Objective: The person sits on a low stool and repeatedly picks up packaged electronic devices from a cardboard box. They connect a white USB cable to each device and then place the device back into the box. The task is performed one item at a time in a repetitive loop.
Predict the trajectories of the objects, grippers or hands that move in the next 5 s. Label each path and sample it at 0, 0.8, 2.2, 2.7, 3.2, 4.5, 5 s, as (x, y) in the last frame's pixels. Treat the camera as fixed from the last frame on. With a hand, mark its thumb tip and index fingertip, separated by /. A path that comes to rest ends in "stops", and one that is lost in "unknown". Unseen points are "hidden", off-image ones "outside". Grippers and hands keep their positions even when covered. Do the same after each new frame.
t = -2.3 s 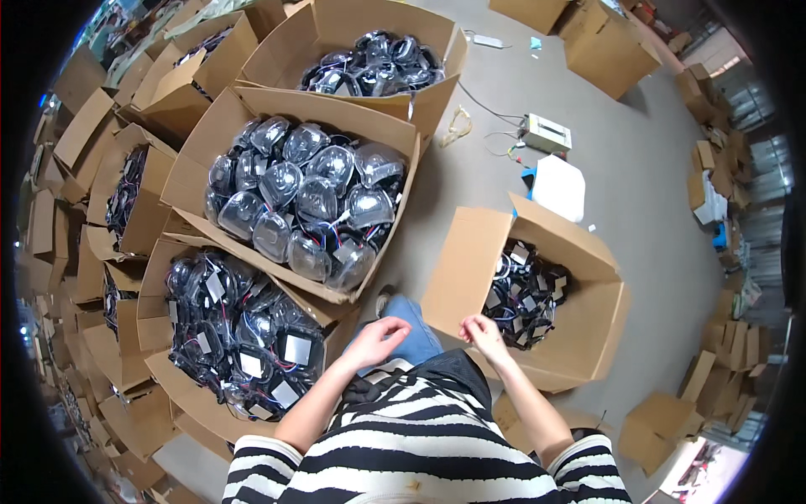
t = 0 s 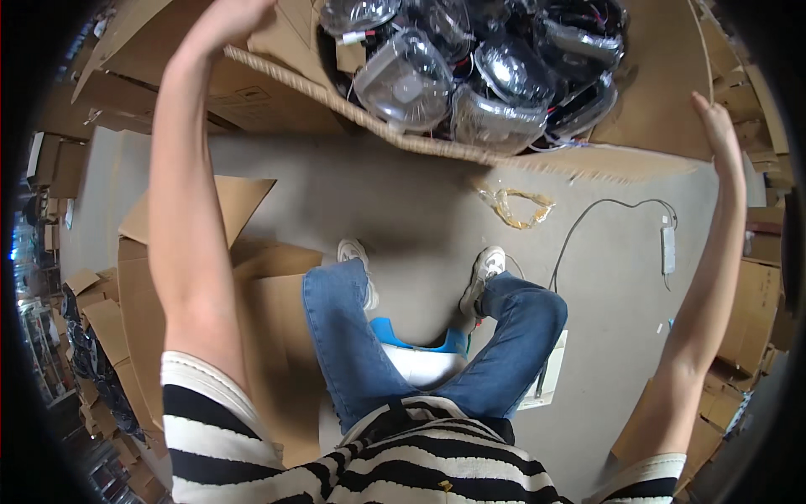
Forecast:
large cardboard box of lamps: (472, 76) (455, 163) (437, 181) (448, 208) (450, 215) stops
test cable with white connector: (32, 253) (32, 253) (32, 253) (520, 389) (497, 367) (472, 379) (566, 402)
left hand: (272, 4)/(262, 19) (274, 269)/(275, 261) (271, 286)/(274, 282) (289, 322)/(285, 338) (298, 366)/(290, 377) (314, 383)/(306, 387) (531, 422)/(528, 424)
right hand: (691, 92)/(688, 101) (577, 323)/(574, 328) (558, 330)/(552, 337) (534, 394)/(524, 398) (493, 371)/(493, 364) (468, 391)/(463, 394) (579, 429)/(583, 417)

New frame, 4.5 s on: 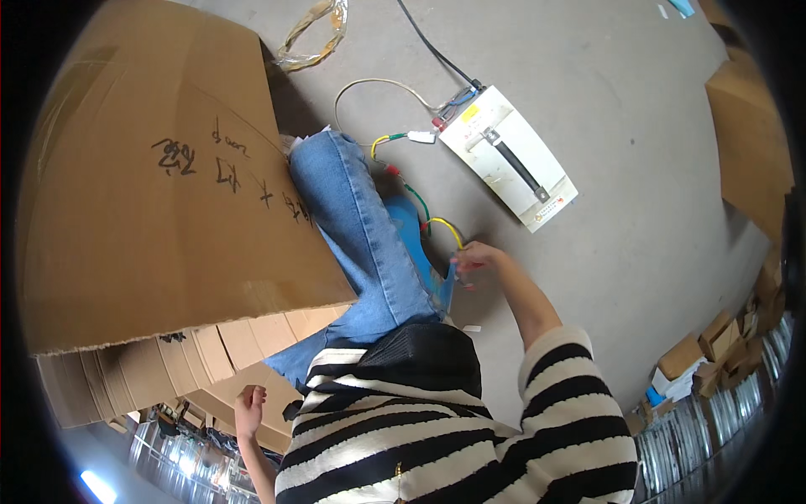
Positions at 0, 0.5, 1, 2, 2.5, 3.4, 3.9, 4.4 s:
test cable with white connector: (453, 239) (460, 293) (466, 395) (262, 432) (268, 439) (236, 461) (222, 438) (239, 444)
black lamp with clear lens and wires: (147, 314) (147, 314) (147, 314) (162, 308) (225, 321) (232, 382) (214, 367) (241, 369)
left hand: (259, 389)/(265, 392) (433, 340)/(451, 330) (421, 434)/(432, 427) (161, 343)/(155, 336) (187, 334)/(194, 337) (227, 402)/(209, 381) (245, 397)/(213, 387) (264, 417)/(260, 409)
right hand: (458, 257)/(458, 262) (545, 318)/(528, 299) (446, 376)/(433, 351) (302, 415)/(299, 406) (294, 426)/(292, 419) (259, 448)/(255, 446) (243, 424)/(247, 426) (259, 434)/(258, 433)

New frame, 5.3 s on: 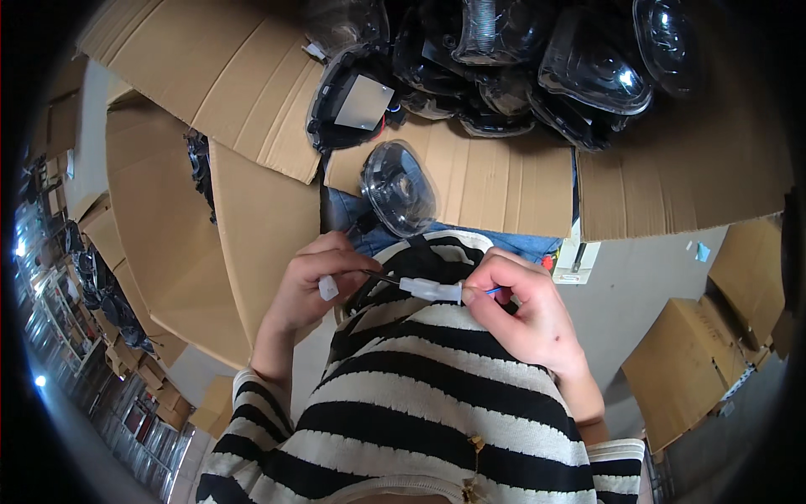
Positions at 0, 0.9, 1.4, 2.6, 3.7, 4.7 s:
test cable with white connector: (458, 292) (482, 302) (483, 305) (520, 319) (523, 313) (494, 291)
black lamp with clear lens and wires: (398, 186) (195, 182) hidden hidden hidden hidden
black lamp with clear lens and wires: (351, 101) (351, 101) (346, 98) (467, 185) (461, 175) (430, 183)
left hand: (362, 281)/(374, 269) (176, 192)/(174, 183) (390, 132)/(388, 117) (488, 237)/(511, 229) (439, 258)/(469, 231) (396, 290)/(402, 294)
right hand: (469, 296)/(473, 293) (493, 305)/(495, 304) (496, 310)/(498, 307) (529, 325)/(532, 322) (535, 315)/(539, 313) (511, 307)/(517, 305)

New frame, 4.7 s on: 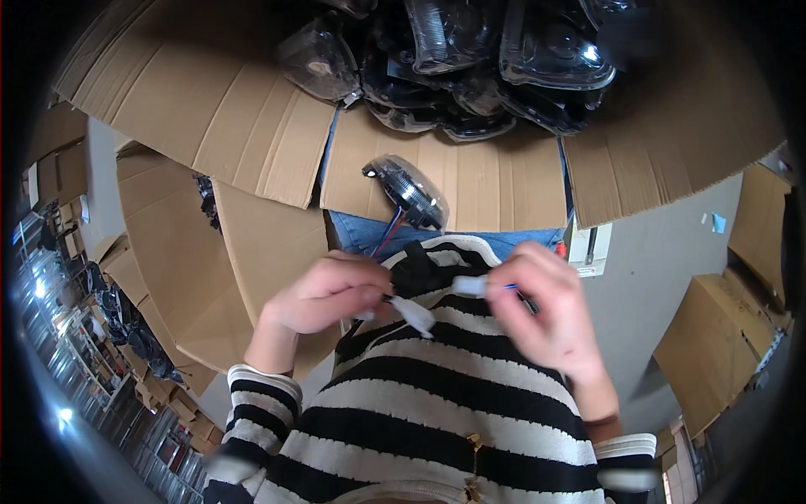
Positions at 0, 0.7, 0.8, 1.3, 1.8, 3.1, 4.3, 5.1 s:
test cable with white connector: (474, 286) (450, 311) (443, 316) (490, 306) (453, 306) hidden (458, 296) (459, 274)
black lamp with clear lens and wires: (405, 192) (406, 196) (408, 192) (189, 248) (207, 184) (203, 190) hidden hidden
black lamp with clear lens and wires: (320, 59) (320, 59) (320, 59) (320, 59) (320, 59) (324, 114) (340, 177) (390, 161)
left hand: (379, 294)/(389, 298) (377, 306)/(388, 308) (379, 306)/(391, 306) (77, 342)/(74, 324) (178, 182)/(191, 175) (365, 95)/(355, 77) (339, 140)/(335, 149) (415, 221)/(438, 171)
right hand: (493, 300)/(498, 298) (473, 321)/(477, 315) (469, 323)/(471, 316) (503, 307)/(503, 303) (469, 308)/(470, 302) unknown

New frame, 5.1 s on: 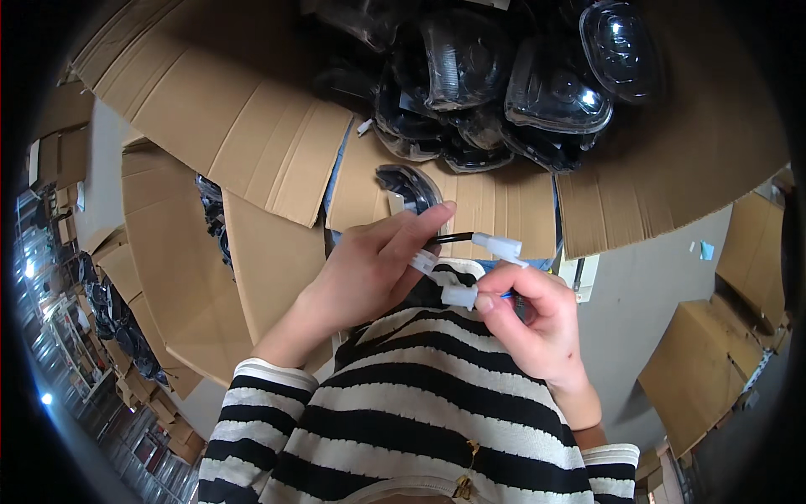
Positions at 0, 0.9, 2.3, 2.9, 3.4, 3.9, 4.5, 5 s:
test cable with white connector: (463, 297) (434, 313) (399, 322) (415, 320) (422, 318) (415, 310) (454, 314) (465, 292)
black lamp with clear lens and wires: (409, 195) (371, 239) (378, 231) (377, 234) (390, 220) (395, 214) (192, 235) hidden
left hand: (424, 249)/(449, 207) (341, 304)/(349, 284) (358, 322)/(366, 333) (377, 312)/(392, 316) (374, 305)/(387, 308) (383, 306)/(393, 307) (116, 234)/(119, 226) (388, 97)/(384, 73)
right hand: (477, 305)/(479, 299) (454, 312)/(456, 314) (422, 326)/(416, 316) (433, 321)/(431, 311) (437, 320)/(436, 313) (432, 313)/(435, 309) (469, 317)/(469, 310) (481, 298)/(480, 293)

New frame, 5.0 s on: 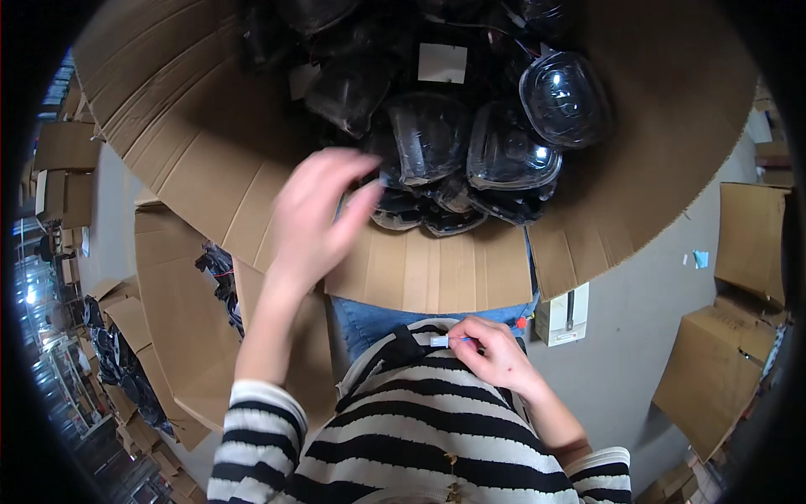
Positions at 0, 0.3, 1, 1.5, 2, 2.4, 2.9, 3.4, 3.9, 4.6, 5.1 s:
test cable with white connector: (442, 340) (456, 346) (472, 281) (488, 282) (442, 333) (444, 346) (483, 339) (479, 341) (490, 344) (485, 365) (488, 363)
black lamp with clear lens and wires: (428, 136) (418, 152) (406, 285) (407, 296) (495, 269) (429, 275) (441, 277) (433, 285) (423, 285) (413, 273) (394, 270)
left hand: (357, 185)/(352, 166) (445, 125)/(429, 95) (404, 322)/(409, 304) (400, 339)/(415, 336) (452, 299)/(460, 259) (457, 289)/(477, 300) (461, 303)/(480, 311) (464, 333)/(460, 325) (445, 340)/(465, 323) (421, 355)/(450, 333) (420, 353)/(449, 329)
right hand: (457, 344)/(456, 340) (466, 348)/(467, 345) (472, 290)/(466, 289) (491, 286)/(486, 286) (451, 335)/(449, 334) (452, 347)/(450, 343) (492, 338)/(490, 334) (491, 344)/(495, 343) (501, 351)/(502, 350) (496, 369)/(499, 369) (499, 363)/(501, 365)

